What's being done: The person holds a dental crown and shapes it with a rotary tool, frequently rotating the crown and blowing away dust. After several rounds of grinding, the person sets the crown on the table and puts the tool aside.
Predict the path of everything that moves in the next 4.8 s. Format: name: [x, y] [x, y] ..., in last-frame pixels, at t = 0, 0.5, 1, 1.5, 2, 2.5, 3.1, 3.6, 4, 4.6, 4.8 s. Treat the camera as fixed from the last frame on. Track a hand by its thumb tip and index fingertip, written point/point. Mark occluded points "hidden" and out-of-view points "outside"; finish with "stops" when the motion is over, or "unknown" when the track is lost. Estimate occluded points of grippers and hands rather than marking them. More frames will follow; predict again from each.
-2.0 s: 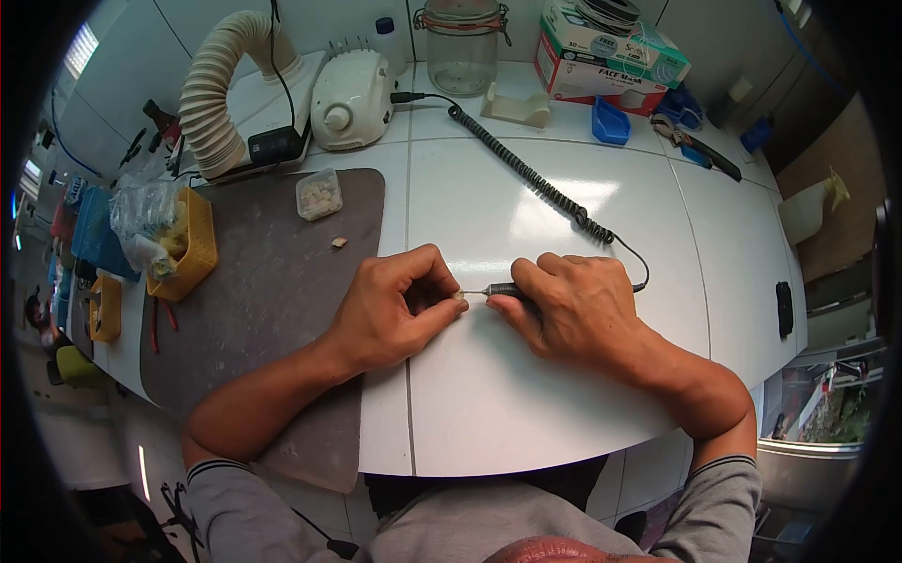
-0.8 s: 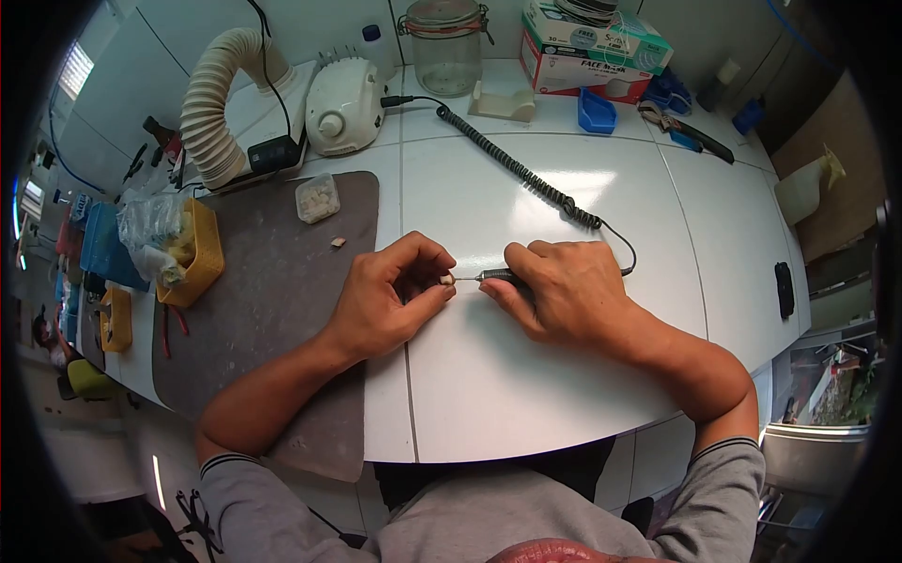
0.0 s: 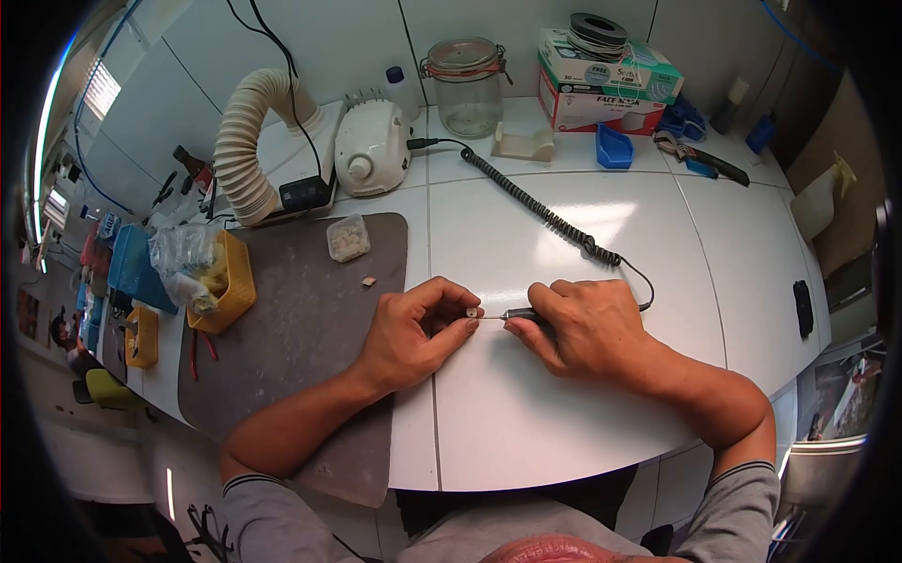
left hand: [472, 323]/[473, 306] [477, 328]/[464, 315] [478, 330]/[463, 316] [471, 320]/[468, 306] [469, 322]/[473, 309] [477, 339]/[486, 317] stops

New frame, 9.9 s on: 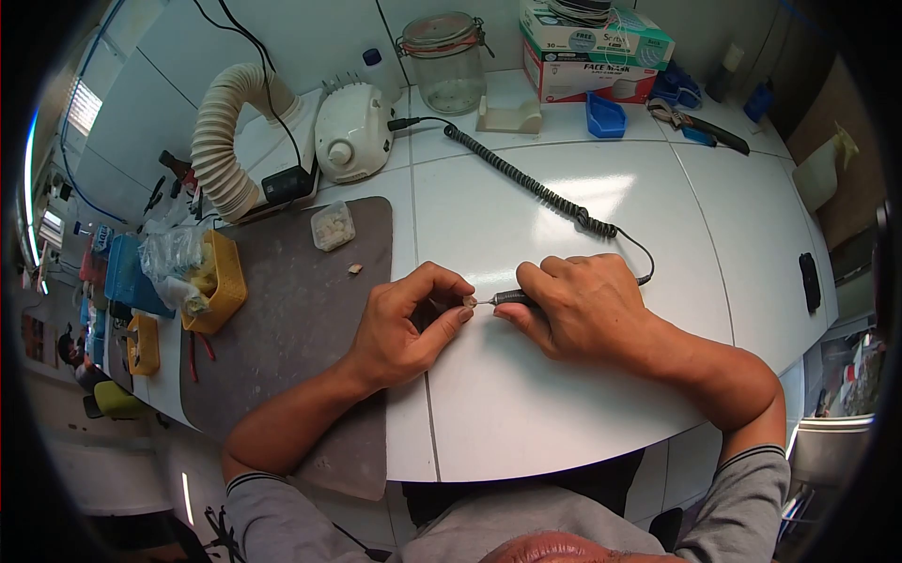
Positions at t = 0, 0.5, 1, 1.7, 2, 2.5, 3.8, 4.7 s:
small ivory dental crown: [469, 301] [467, 306] [454, 278] [459, 283] [467, 286] [457, 276] [466, 288] [469, 296]
left hand: [466, 311]/[465, 296] [466, 315]/[462, 298] [459, 290]/[452, 273] [465, 298]/[455, 281] [464, 302]/[460, 285] [428, 274]/[441, 247] [465, 300]/[463, 283] [469, 310]/[461, 296]

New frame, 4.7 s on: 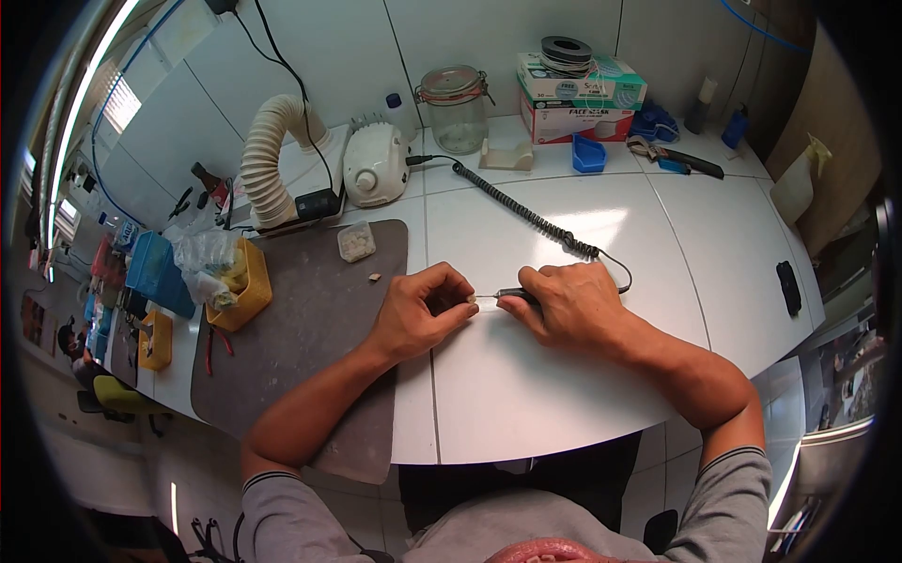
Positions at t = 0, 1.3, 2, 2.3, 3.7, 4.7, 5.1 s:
black rotary handpiece with coiled cord: [516, 294] [511, 295] [511, 296] [511, 296] [511, 296] [512, 296] [520, 273]
right hand: [503, 304]/[538, 296] [501, 304]/[536, 299] [501, 305]/[536, 298] [502, 305]/[537, 300] [501, 304]/[536, 302] [503, 305]/[538, 300] [529, 288]/[533, 265]

